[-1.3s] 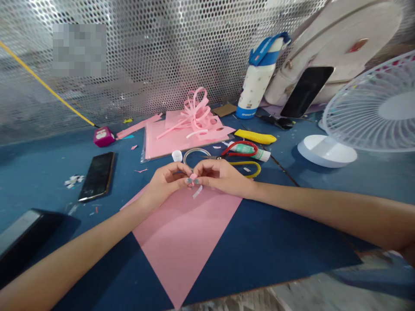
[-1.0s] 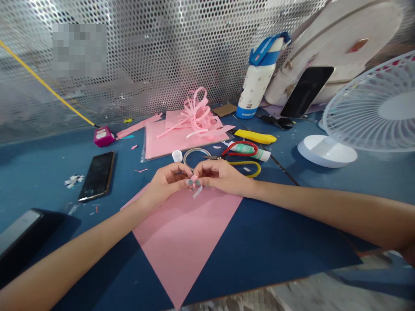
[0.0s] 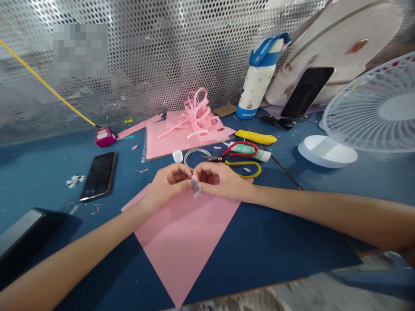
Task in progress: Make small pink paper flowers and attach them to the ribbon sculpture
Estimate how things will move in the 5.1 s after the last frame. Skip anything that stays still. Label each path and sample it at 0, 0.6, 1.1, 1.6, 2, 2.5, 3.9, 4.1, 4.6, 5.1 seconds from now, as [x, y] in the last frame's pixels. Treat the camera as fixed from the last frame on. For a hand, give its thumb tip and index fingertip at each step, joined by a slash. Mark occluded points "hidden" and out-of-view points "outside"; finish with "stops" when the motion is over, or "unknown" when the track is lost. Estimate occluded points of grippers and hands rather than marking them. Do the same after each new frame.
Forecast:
small pink paper flower: [195, 179] [196, 184] [195, 176] [194, 175] [190, 174] [183, 163] [190, 166] [197, 168] [201, 167] [205, 163]
left hand: [198, 182]/[192, 177] [198, 187]/[192, 181] [191, 176]/[188, 172] [191, 180]/[191, 175] [187, 176]/[186, 176] [176, 164]/[178, 164] [178, 169]/[182, 160] [185, 174]/[191, 166] [186, 179]/[201, 177] [185, 181]/[204, 175]
right hand: [194, 187]/[197, 183] [195, 192]/[196, 186] [196, 177]/[196, 177] [197, 176]/[199, 179] [196, 176]/[194, 175] [200, 176]/[184, 164] [202, 168]/[199, 166] [200, 169]/[202, 169] [204, 171]/[203, 171] [202, 171]/[206, 168]

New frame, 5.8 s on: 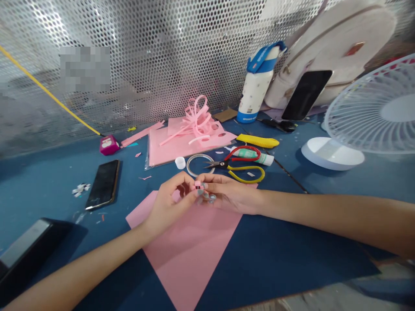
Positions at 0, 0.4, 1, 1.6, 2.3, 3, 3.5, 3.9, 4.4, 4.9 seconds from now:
small pink paper flower: [198, 185] [203, 193] [198, 183] [196, 188] [193, 188] [175, 164] [173, 166] stops
pink looped ribbon sculpture: [198, 122] [198, 122] [198, 122] [198, 122] [198, 122] [198, 122] [193, 124] [195, 121] [167, 123] [163, 115]
pink paper scrap with cut-out holes: [219, 138] [219, 138] [219, 138] [219, 138] [219, 138] [219, 138] [219, 138] [210, 144] [201, 150] [201, 152]
left hand: [201, 188]/[194, 194] [201, 190]/[199, 199] [193, 187]/[199, 179] [196, 190]/[201, 185] [197, 190]/[195, 186] [177, 168]/[176, 164] [175, 167]/[175, 165] [176, 168]/[176, 166] [164, 161]/[171, 160] [161, 164]/[171, 165]
right hand: [201, 186]/[199, 185] [203, 190]/[202, 192] [203, 184]/[200, 183] [200, 188]/[201, 188] [200, 185]/[199, 183] [203, 201]/[201, 208] [192, 105]/[188, 107] [184, 124]/[183, 128] [165, 102]/[164, 104] [159, 82]/[160, 82]

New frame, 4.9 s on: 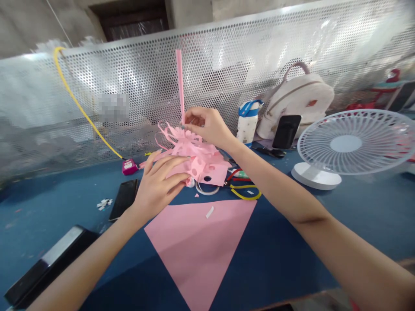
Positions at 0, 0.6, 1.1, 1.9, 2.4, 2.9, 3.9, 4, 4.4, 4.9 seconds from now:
small pink paper flower: [189, 181] [174, 171] [177, 183] [177, 187] [186, 192] [194, 198] [151, 154] [151, 155] [148, 158] hidden
pink looped ribbon sculpture: [185, 145] [186, 152] [181, 153] [179, 159] [174, 161] [176, 159] [204, 136] stops
left hand: [183, 178]/[190, 179] [173, 170]/[178, 168] [172, 178]/[183, 178] [175, 183]/[185, 187] [191, 196]/[200, 196] [189, 193]/[197, 197] [151, 156]/[154, 153] [151, 156]/[154, 154] [150, 156]/[151, 155] [155, 162]/[155, 162]
right hand: [184, 127]/[185, 126] [181, 137]/[178, 140] [180, 138]/[177, 140] [177, 143]/[175, 146] [169, 139]/[173, 139] [171, 143]/[172, 144] [186, 138]/[186, 140] [186, 139]/[186, 140] [189, 137]/[184, 141] [181, 143]/[176, 148]

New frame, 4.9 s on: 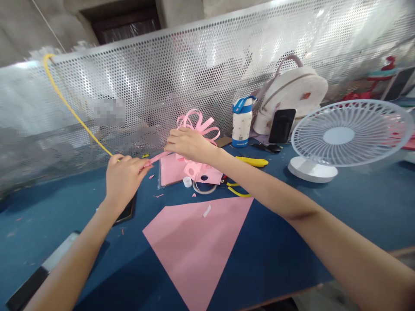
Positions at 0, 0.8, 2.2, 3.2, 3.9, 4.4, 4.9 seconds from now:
pink looped ribbon sculpture: [195, 135] [172, 135] [168, 148] [157, 155] [148, 155] stops
left hand: [150, 164]/[150, 165] [148, 163]/[149, 166] [155, 166]/[154, 165] [160, 168]/[160, 166] unknown
right hand: [175, 144]/[171, 150] [197, 104]/[191, 107] [184, 144]/[180, 144] [175, 151]/[173, 152] [169, 137]/[164, 141] [164, 161]/[156, 160] [175, 165]/[152, 158]

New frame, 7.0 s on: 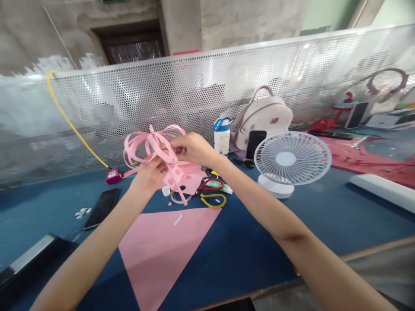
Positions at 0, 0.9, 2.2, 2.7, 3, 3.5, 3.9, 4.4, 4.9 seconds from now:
pink looped ribbon sculpture: [154, 150] [162, 151] [168, 144] [165, 146] [164, 148] stops
left hand: [167, 155]/[163, 151] [172, 158]/[167, 157] [174, 159]/[175, 159] [174, 157]/[172, 160] [172, 156]/[167, 162] stops
right hand: [173, 153]/[169, 157] [173, 159]/[168, 154] [183, 149]/[179, 148] [182, 152]/[178, 153] [181, 155]/[178, 157] [179, 156]/[174, 157] [179, 155]/[172, 155] [179, 156]/[175, 158] [179, 158]/[179, 160]

